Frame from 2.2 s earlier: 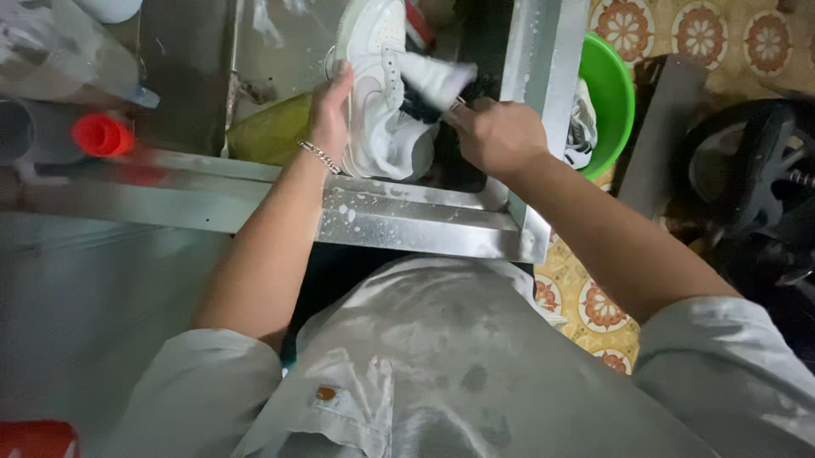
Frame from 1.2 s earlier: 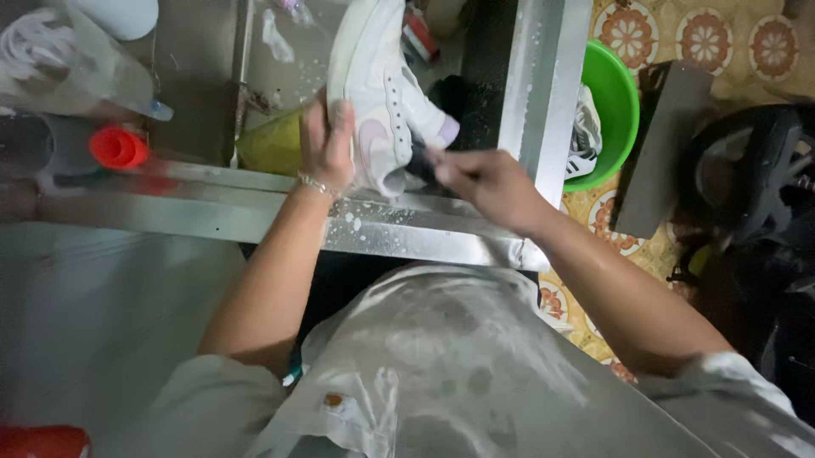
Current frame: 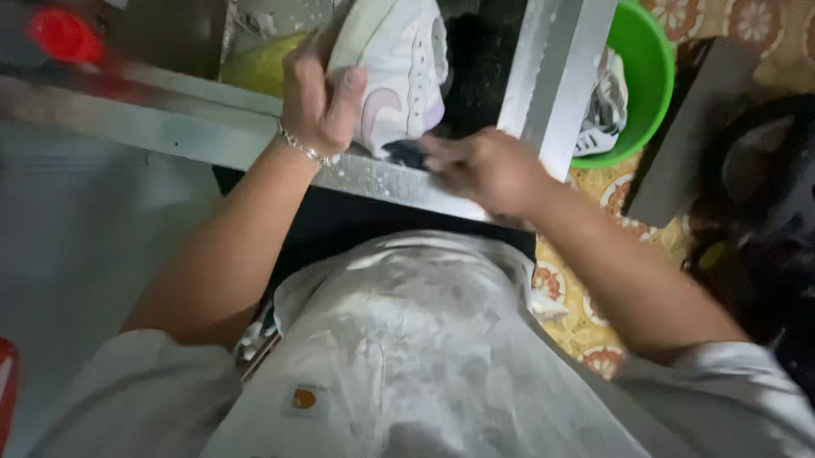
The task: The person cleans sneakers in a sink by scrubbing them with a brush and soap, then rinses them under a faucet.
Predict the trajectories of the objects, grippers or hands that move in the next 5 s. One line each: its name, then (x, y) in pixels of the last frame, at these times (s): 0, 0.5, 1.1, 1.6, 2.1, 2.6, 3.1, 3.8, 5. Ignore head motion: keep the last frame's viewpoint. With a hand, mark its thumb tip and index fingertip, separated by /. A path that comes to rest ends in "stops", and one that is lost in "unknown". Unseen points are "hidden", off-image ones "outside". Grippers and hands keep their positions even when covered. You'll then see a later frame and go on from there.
white sneaker with lilac accents: (395, 70) (395, 85) (384, 45) (391, 105) (376, 129) (368, 125) (380, 125) (385, 114) (381, 89)
black scrubbing brush: (413, 154) (417, 150) (419, 147) (538, 33) (445, 25) (433, 36) (423, 46) (416, 108) (394, 123)
left hand: (358, 78)/(372, 3) (360, 64)/(373, 38) (349, 37)/outside (373, 63)/(402, 85) (313, 155)/(291, 188) (345, 176)/(333, 179) (338, 103)/(354, 150) (373, 53)/(363, 78) (355, 148)/(359, 98)
right hand: (432, 180)/(423, 162) (438, 158)/(430, 141) (454, 179)/(435, 142) (517, 91)/(527, 67) (412, 83)/(448, 58) (416, 99)/(424, 103) (450, 72)/(444, 54) (435, 142)/(441, 123) (426, 160)/(428, 159)

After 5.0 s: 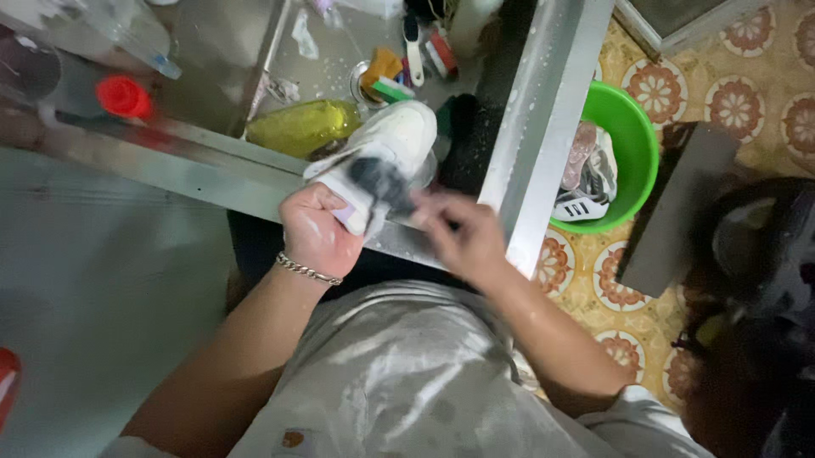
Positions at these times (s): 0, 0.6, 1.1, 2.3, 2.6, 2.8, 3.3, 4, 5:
white sneaker with lilac accents: (378, 159) (376, 172) (379, 172) (385, 163) (387, 168) (387, 177) (390, 179) (390, 178) (390, 171)
black scrubbing brush: (388, 186) (409, 152) (425, 154) (425, 180) (418, 194) (452, 160) (436, 181) (440, 169) (413, 203)
left hand: (351, 205)/(359, 164) (350, 202)/(358, 179) (353, 208)/(365, 169) (405, 221)/(407, 226) (399, 233)/(399, 227) (402, 236)/(402, 224) (410, 232)/(398, 229) (412, 235)/(402, 230) (410, 235)/(399, 236)
right hand: (414, 218)/(416, 217) (436, 184)/(432, 184) (450, 185)/(448, 187) (443, 204)/(446, 203) (434, 218)/(438, 217) (476, 188)/(469, 191) (460, 201)/(467, 204) (468, 186)/(472, 182) (433, 221)/(434, 222)

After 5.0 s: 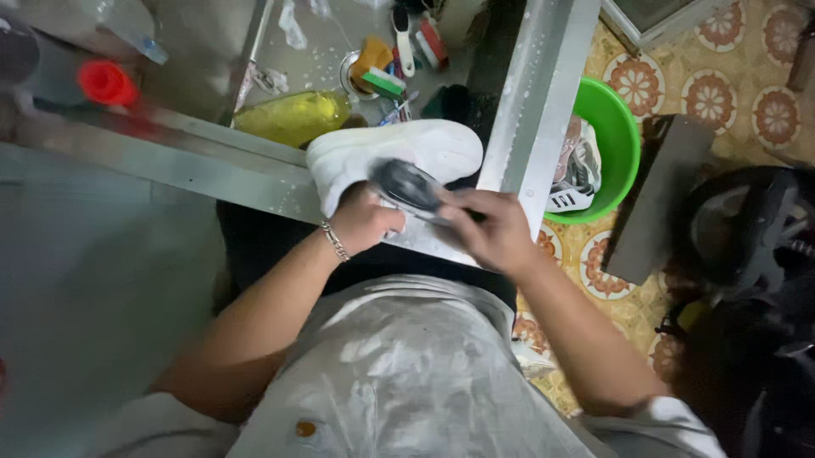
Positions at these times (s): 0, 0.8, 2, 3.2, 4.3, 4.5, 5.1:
white sneaker with lilac accents: (388, 160) (390, 161) (416, 136) (374, 117) (379, 79) (389, 86) (385, 77)
black scrubbing brush: (415, 190) (478, 159) (563, 102) (474, 83) (443, 108) (418, 147) (413, 162)
left hand: (410, 224)/(398, 225) (408, 221)/(396, 215) (395, 176)/(394, 181) (322, 109)/(376, 101) (359, 50)/(346, 102) (367, 60)/(375, 73) (357, 54)/(371, 62)
right hand: (437, 207)/(437, 209) (497, 186)/(506, 198) (531, 138)/(542, 153) (431, 156)/(454, 151) (472, 138)/(458, 123) (448, 159)/(435, 151) (428, 182)/(427, 181)

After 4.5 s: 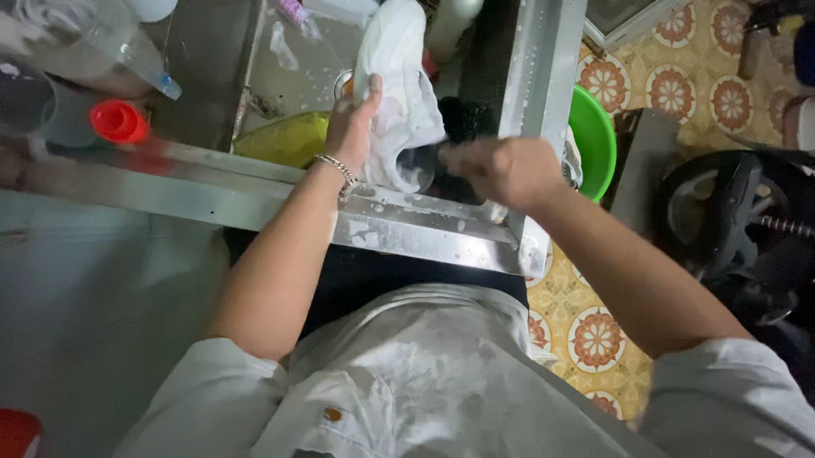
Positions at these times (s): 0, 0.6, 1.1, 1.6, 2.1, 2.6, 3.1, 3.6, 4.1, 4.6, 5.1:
white sneaker with lilac accents: (397, 102) (393, 94) (378, 76) (347, 77) (397, 82) (402, 60) (384, 25) outside (413, 36) (421, 55) (415, 54)
black scrubbing brush: (424, 158) (421, 173) (413, 128) (409, 172) stops
left hand: (378, 79)/(381, 90) (368, 74)/(376, 80) (362, 73)/(375, 85) (306, 47)/(329, 64) (344, 59)/(314, 22) outside (388, 69)/(370, 72) (411, 27)/outside (428, 39)/(400, 69) (432, 49)/(413, 64) (435, 58)/(414, 67)
right hand: (460, 167)/(445, 161) (443, 192)/(440, 190) (416, 131)/(414, 149) (421, 167)/(418, 164) (409, 54)/(398, 51) (411, 36)/(423, 38) (393, 12)/(412, 2) outside (412, 10)/(425, 28) (429, 17)/(414, 57) (425, 31)/(404, 65)

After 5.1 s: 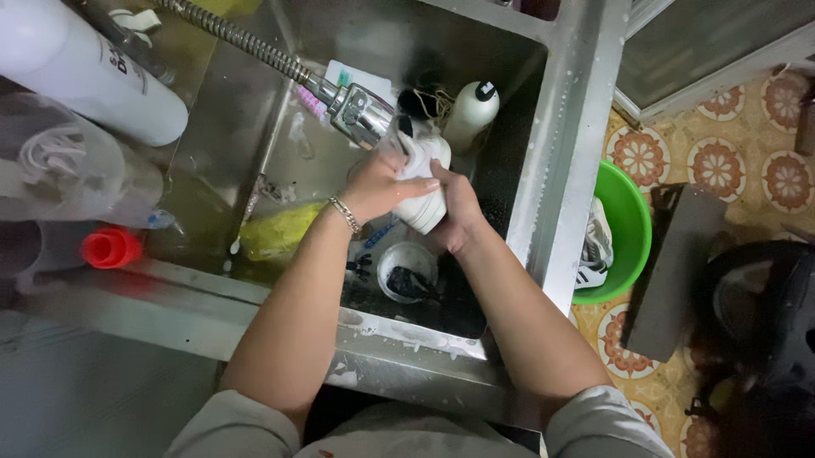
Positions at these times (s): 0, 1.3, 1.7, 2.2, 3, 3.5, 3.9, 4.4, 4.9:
white sneaker with lilac accents: (418, 176) (418, 174) (421, 133) (447, 106) (415, 215) (396, 225) (393, 229) (393, 217) (392, 215)
left hand: (434, 187)/(415, 188) (439, 138)/(414, 158) (415, 169)/(404, 179) (421, 168)/(390, 172) (419, 137)/(397, 157) (393, 152)/(392, 159) (411, 148)/(433, 154) (430, 154)/(429, 148) (412, 150)/(415, 127)
right hand: (427, 156)/(409, 177) (421, 161)/(403, 178) (404, 152)/(451, 120) (420, 155)/(485, 110) (437, 212)/(402, 216) (377, 208)/(399, 188) (384, 223)/(392, 195) (382, 185)/(391, 178) (388, 173)/(403, 171)

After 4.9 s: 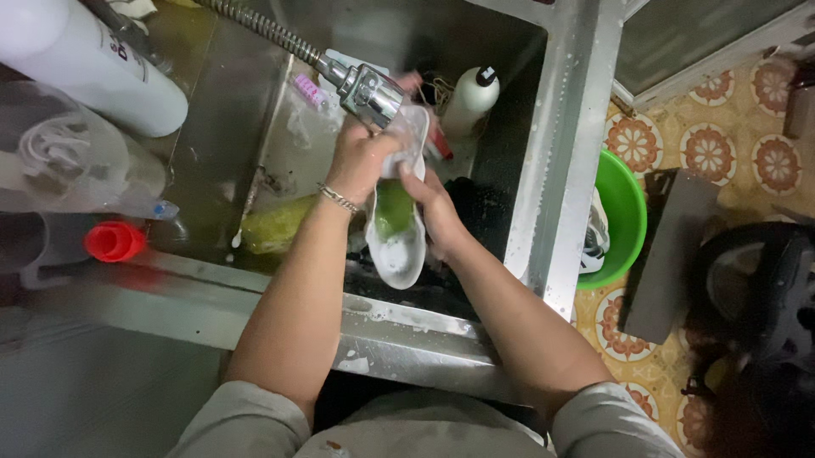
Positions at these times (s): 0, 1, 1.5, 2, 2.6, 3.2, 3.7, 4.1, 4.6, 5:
white sneaker with lilac accents: (397, 201) (409, 187) (429, 151) (433, 152) (454, 146) (460, 142) (484, 125) (486, 128) (497, 128) (482, 141)
left hand: (416, 134)/(419, 111) (423, 121)/(407, 112) (407, 167)/(405, 159) (404, 162)/(403, 165) (413, 158)/(420, 148) (409, 167)/(404, 172) (395, 151)/(398, 145) (410, 156)/(406, 129) (424, 152)/(416, 156) (442, 147)/(442, 156)
right hand: (393, 158)/(405, 158) (409, 135)/(398, 142) (441, 115)/(441, 120) (466, 129)/(460, 133) (495, 121)/(484, 137) (499, 121)/(484, 131) (532, 121)/(516, 131) (540, 124)/(525, 129) (514, 146)/(496, 160) (503, 147)/(485, 174)

